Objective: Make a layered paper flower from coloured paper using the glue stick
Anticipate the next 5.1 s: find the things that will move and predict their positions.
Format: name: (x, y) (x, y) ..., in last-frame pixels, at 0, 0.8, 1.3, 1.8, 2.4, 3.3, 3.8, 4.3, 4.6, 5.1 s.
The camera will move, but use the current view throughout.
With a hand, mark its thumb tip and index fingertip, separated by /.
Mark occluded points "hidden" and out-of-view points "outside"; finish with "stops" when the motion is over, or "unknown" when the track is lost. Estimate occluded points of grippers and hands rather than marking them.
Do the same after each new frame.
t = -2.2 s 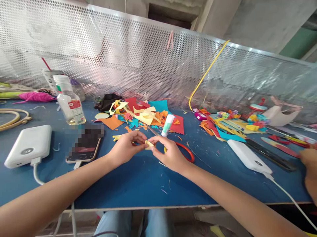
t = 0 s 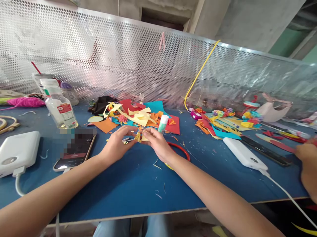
yellow folded paper flower: (144, 137) (145, 138) (139, 141) (142, 140) (141, 142) (139, 142) stops
left hand: (136, 139)/(138, 131) (140, 142)/(137, 134) (139, 139)/(137, 134) (139, 141)/(143, 135) (140, 142)/(140, 133) (138, 140)/(138, 134) (139, 141)/(138, 136) (136, 138)/(136, 133) (137, 140)/(135, 137) (135, 139)/(137, 137)
right hand: (144, 131)/(142, 134) (147, 130)/(145, 134) (137, 141)/(136, 143) (140, 139)/(141, 139) (141, 138)/(141, 137) (141, 139)/(141, 141) (141, 138)/(140, 141) (142, 138)/(141, 141) (141, 139)/(140, 143) (143, 137)/(141, 141)

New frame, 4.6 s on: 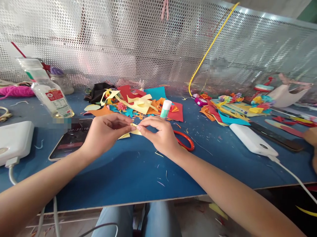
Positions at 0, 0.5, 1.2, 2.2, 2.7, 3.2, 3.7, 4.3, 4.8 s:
yellow folded paper flower: (136, 130) (137, 128) (136, 130) (134, 134) (134, 131) (137, 126) (137, 125) (137, 122) (136, 127)
left hand: (135, 128)/(132, 124) (132, 127)/(134, 124) (135, 128)/(136, 126) (137, 137)/(133, 136) (137, 130)/(133, 131) (136, 129)/(137, 125) (136, 131)/(137, 128) (134, 127)/(131, 118) (136, 132)/(134, 127)
right hand: (139, 126)/(138, 130) (141, 124)/(140, 128) (139, 128)/(139, 130) (137, 134)/(137, 136) (136, 135)/(134, 129) (140, 127)/(139, 124) (141, 128)/(136, 122) (141, 129)/(137, 120) (137, 135)/(136, 124)

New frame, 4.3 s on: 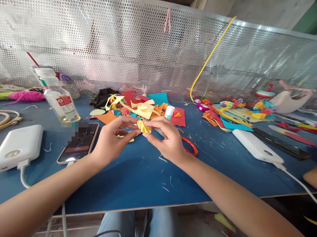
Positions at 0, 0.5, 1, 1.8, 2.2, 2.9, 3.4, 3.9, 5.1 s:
yellow folded paper flower: (144, 127) (143, 132) (142, 127) (142, 136) (143, 137) (142, 135) stops
left hand: (140, 131)/(138, 122) (142, 136)/(140, 132) (141, 133)/(137, 129) (142, 135)/(143, 138) (144, 137)/(142, 140) (140, 133)/(141, 135) (141, 133)/(142, 134) (141, 134)/(140, 134) (141, 136)/(139, 137)
right hand: (147, 133)/(144, 125) (144, 139)/(143, 129) (146, 134)/(143, 125) (145, 132)/(144, 133) (145, 132)/(143, 135) (146, 131)/(145, 133) (145, 131)/(145, 133) (145, 132)/(143, 134) (144, 134)/(143, 136)

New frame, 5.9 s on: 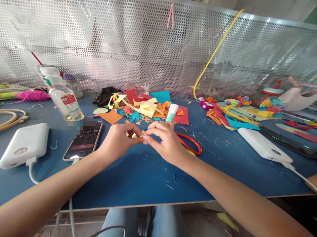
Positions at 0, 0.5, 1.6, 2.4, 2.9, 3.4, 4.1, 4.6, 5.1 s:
yellow folded paper flower: (143, 134) (142, 133) (151, 126) (146, 133) (147, 134) (152, 130) (152, 130) (146, 139) (145, 135)
yellow folded paper petal: (134, 136) (134, 136) (134, 136) (134, 136) (134, 136) (131, 138) (146, 132) hidden hidden
left hand: (145, 137)/(139, 138) (148, 137)/(142, 136) (145, 136)/(148, 131) (146, 133)/(144, 132) (147, 134)/(148, 132) (138, 134)/(134, 136) (147, 134)/(145, 133) (149, 136)/(147, 134) (146, 131)/(141, 126)
right hand: (145, 136)/(145, 140) (146, 132)/(145, 135) (152, 131)/(150, 121) (149, 131)/(148, 130) (148, 130)/(150, 133) (153, 126)/(154, 131) (153, 125)/(154, 130) (149, 127)/(149, 131) (147, 127)/(143, 130)

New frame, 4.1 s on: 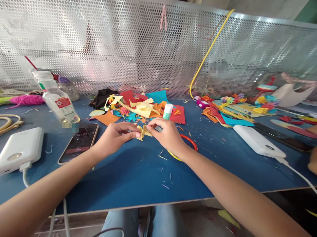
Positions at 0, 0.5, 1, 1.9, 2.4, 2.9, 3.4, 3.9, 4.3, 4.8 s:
yellow folded paper flower: (147, 131) (141, 140) (140, 136) (143, 138) (140, 138) (139, 138) (140, 135) (139, 135) (138, 135) (143, 134)
left hand: (141, 135)/(140, 134) (143, 137)/(142, 135) (141, 132)/(136, 127) (141, 136)/(140, 135) (140, 136)/(138, 137) (143, 141)/(137, 142) (144, 139)/(142, 135) (139, 134)/(142, 132) (141, 138)/(138, 138) (140, 138)/(139, 137)
right hand: (147, 126)/(149, 131) (144, 128)/(144, 132) (141, 128)/(138, 131) (143, 132)/(141, 136) (143, 135)/(145, 137) (141, 138)/(142, 140) (144, 133)/(146, 136) (144, 133)/(145, 136) (142, 135)/(142, 138) (154, 128)/(147, 128)

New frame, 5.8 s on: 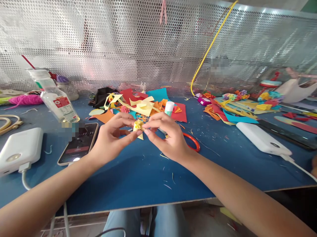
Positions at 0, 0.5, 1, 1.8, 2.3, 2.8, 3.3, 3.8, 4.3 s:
yellow folded paper flower: (138, 125) (140, 132) (142, 136) (142, 140) (142, 141) (142, 143) (142, 140) (142, 133) (142, 134)
left hand: (140, 135)/(138, 127) (139, 131)/(139, 130) (143, 136)/(142, 136) (141, 136)/(140, 143) (142, 136)/(142, 140) (143, 139)/(140, 142) (142, 138)/(139, 139) (142, 137)/(138, 139) (142, 136)/(138, 133)
right hand: (148, 131)/(143, 130) (144, 133)/(145, 135) (145, 132)/(146, 135) (144, 135)/(145, 138) (145, 134)/(146, 139) (142, 136)/(143, 140) (143, 136)/(144, 139) (142, 137)/(142, 138) (150, 134)/(143, 140)

